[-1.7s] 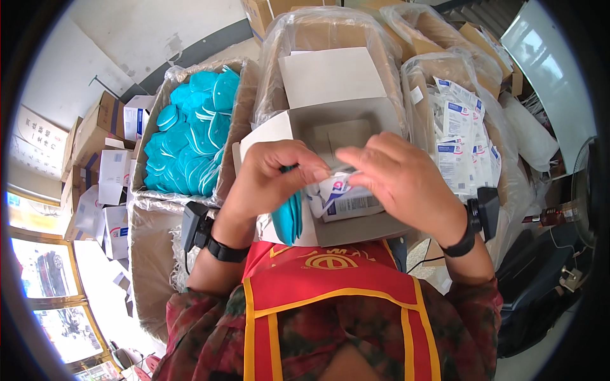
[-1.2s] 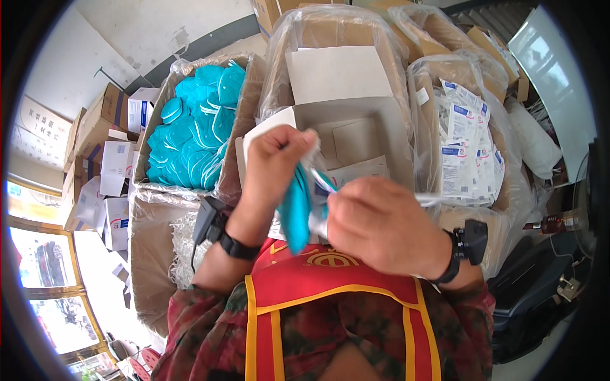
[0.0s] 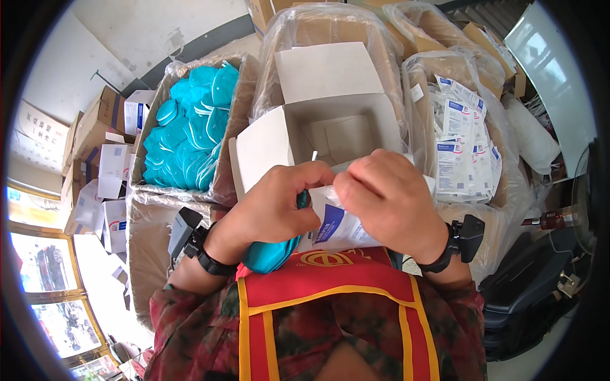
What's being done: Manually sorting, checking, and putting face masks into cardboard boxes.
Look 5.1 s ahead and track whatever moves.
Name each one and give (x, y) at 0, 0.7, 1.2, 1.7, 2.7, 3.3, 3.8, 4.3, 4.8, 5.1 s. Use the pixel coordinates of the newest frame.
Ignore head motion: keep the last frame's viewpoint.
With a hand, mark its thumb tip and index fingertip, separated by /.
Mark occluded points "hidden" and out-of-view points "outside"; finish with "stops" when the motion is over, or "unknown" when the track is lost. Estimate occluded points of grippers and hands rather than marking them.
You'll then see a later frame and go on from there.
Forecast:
stack of teal face masks: (274, 248) (224, 201) (236, 203) (272, 241) (280, 211) (264, 188) (256, 182) (267, 163) (293, 228) (247, 202)
white and blue mask wrapper: (341, 221) (366, 185) (337, 208) (328, 234) (387, 213) (470, 151) stops
teal folded face mask: hidden (403, 160) (358, 195) (348, 207) (363, 167) (351, 129) (274, 174) hidden hidden hidden
left hand: (317, 215)/(335, 189) (200, 142)/(195, 133) (198, 128)/(218, 160) (323, 211)/(330, 201) (294, 166)/(288, 157) (297, 141)/(289, 132) (209, 109)/(240, 115) (222, 107)/(247, 118) (263, 195)/(277, 189) (226, 158)/(240, 162)
right hand: (350, 197)/(352, 190) (408, 187)/(407, 182) (369, 228)/(363, 221) (351, 251)/(348, 244) (440, 202)/(429, 193) (474, 120)/(476, 89) (299, 184)/(293, 168) (286, 184)/(270, 119) (313, 241)/(306, 186) (281, 239)/(251, 180)

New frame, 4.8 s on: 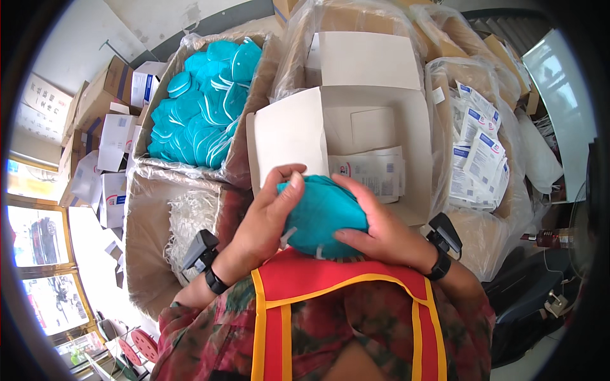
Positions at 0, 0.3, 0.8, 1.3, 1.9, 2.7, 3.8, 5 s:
stack of teal face masks: (322, 217) (280, 185) (257, 210) (277, 208) (345, 206) (353, 209) (329, 186) (291, 171)
white and blue mask wrapper: (368, 175) (368, 175) (360, 184) (359, 161) (395, 186) (399, 195) (401, 139) (413, 181)
teal folded face mask: hidden hidden hidden hidden hidden hidden (358, 169) (428, 163)
left hand: (295, 179)/(305, 174) (260, 134)/(273, 140) (230, 143)/(239, 165) (288, 158)/(279, 160) (383, 167)/(377, 162) (370, 145)/(362, 158) (345, 122)/(340, 135) (316, 118)/(310, 109)
right hand: (341, 233)/(341, 174) (310, 227)/(291, 162) (353, 166)/(350, 155) (376, 156)/(378, 152) (391, 171)/(398, 158) (396, 169)/(397, 160) (374, 205)/(376, 199) (443, 175)/(445, 173)

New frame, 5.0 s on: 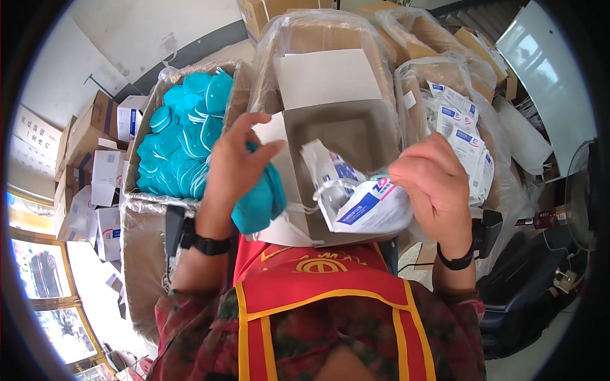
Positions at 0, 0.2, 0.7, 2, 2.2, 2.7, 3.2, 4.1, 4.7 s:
stack of teal face masks: (259, 198) (283, 248) (283, 252) (270, 210) (282, 214) (298, 215) (290, 220) (287, 200) (310, 186)
white and blue mask wrapper: (362, 198) (358, 222) (345, 227) (493, 156) (474, 147) stops
teal folded face mask: (378, 177) hidden hidden (303, 132) (322, 141) (362, 167) (361, 164) (362, 134) (332, 176)
left hand: (276, 145)/(270, 138) (319, 215)/(339, 186) (305, 216)/(320, 194) (266, 142)/(264, 140) (287, 147)/(285, 144) (328, 164)/(330, 153) (323, 173)/(321, 167) (284, 127)/(298, 126) (295, 110)/(285, 123)
right hand: (397, 186)/(397, 184) (365, 186)/(363, 185) (342, 197)/(342, 188) (502, 187)/(499, 184) (494, 178)/(497, 176) (406, 159)/(396, 149) (409, 150)/(405, 144) (384, 168)/(392, 150) (328, 211)/(334, 143)

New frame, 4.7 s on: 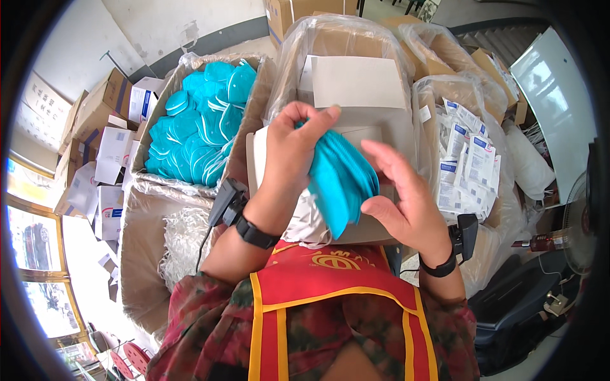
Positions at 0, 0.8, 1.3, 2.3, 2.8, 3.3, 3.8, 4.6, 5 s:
stack of teal face masks: (340, 181) (380, 192) (381, 152) (346, 128) (243, 93) (334, 245) (344, 241) (329, 267) (231, 172)
white elastic ear loops: hidden hidden hidden hidden hidden hidden hidden (362, 248) (388, 219)
left hand: (332, 109)/(319, 120) (369, 219)/(330, 114) (364, 204)/(372, 147) (330, 168)/(330, 137) (241, 132)/(320, 111) (322, 224)/(340, 206) (310, 224)/(326, 210) (300, 249)/(325, 223) (216, 197)/(217, 173)
right hand: (358, 205)/(369, 143) (389, 208)/(399, 143) (406, 174)/(402, 95) (355, 166)/(356, 137) (344, 208)/(338, 207) (365, 194)/(361, 184) (367, 204)/(364, 192) (401, 271)/(412, 261) (451, 278)/(456, 274)

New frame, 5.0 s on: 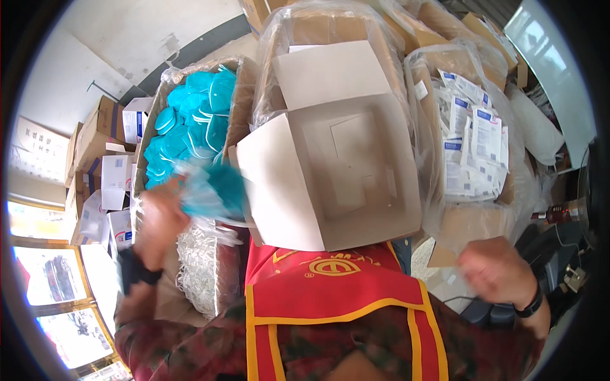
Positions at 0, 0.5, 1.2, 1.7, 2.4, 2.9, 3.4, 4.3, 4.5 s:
stack of teal face masks: (214, 190) (300, 243) (323, 262) (329, 259) (327, 257) (269, 238) (272, 219) (310, 247) (307, 248)
white elastic ear loops: (375, 228) (404, 186) hidden hidden (356, 213) (376, 253) hidden hidden hidden
left hand: (204, 218)/(200, 195) (272, 228)/(297, 227) (293, 240)/(327, 244) (296, 238)/(333, 242) (289, 240)/(317, 224) (239, 230)/(240, 203) (241, 215)/(256, 202) (282, 237)/(306, 231) (276, 235)/(293, 220)
right hand: (456, 282)/(461, 278) (416, 169)/(400, 177) (341, 225)/(334, 216) (348, 225)/(347, 226) (368, 230)/(375, 224) (442, 282)/(448, 279) (477, 193)/(465, 212) (346, 228)/(349, 216) (368, 234)/(372, 228)

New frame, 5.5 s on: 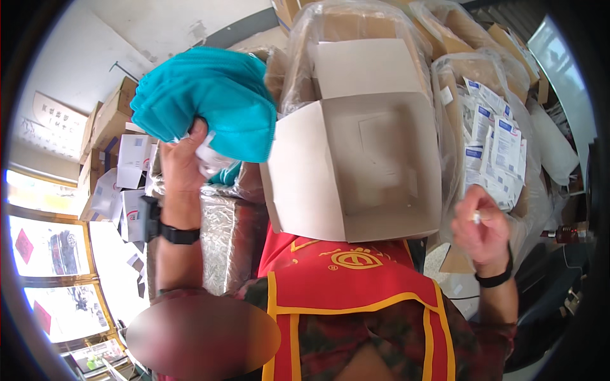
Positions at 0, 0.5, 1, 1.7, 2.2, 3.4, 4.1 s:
stack of teal face masks: (208, 103) (280, 68) (273, 40) (236, 42) (287, 52) (355, 253) (228, 106)
white elastic ear loops: (476, 218) (377, 161) hidden hidden hidden hidden (439, 202)
left hand: (199, 125)/(196, 99) (219, 85)/(282, 43) (244, 55)/(294, 52) (203, 71)/(271, 38) (232, 77)/(312, 54) (311, 243)/(339, 204) (209, 126)/(228, 100)
right hand: (484, 208)/(473, 216) (377, 136)/(362, 152) (359, 189)/(332, 205) (364, 181)/(341, 201) (341, 189)/(322, 176) (412, 239)/(413, 236) (444, 181)/(434, 197)

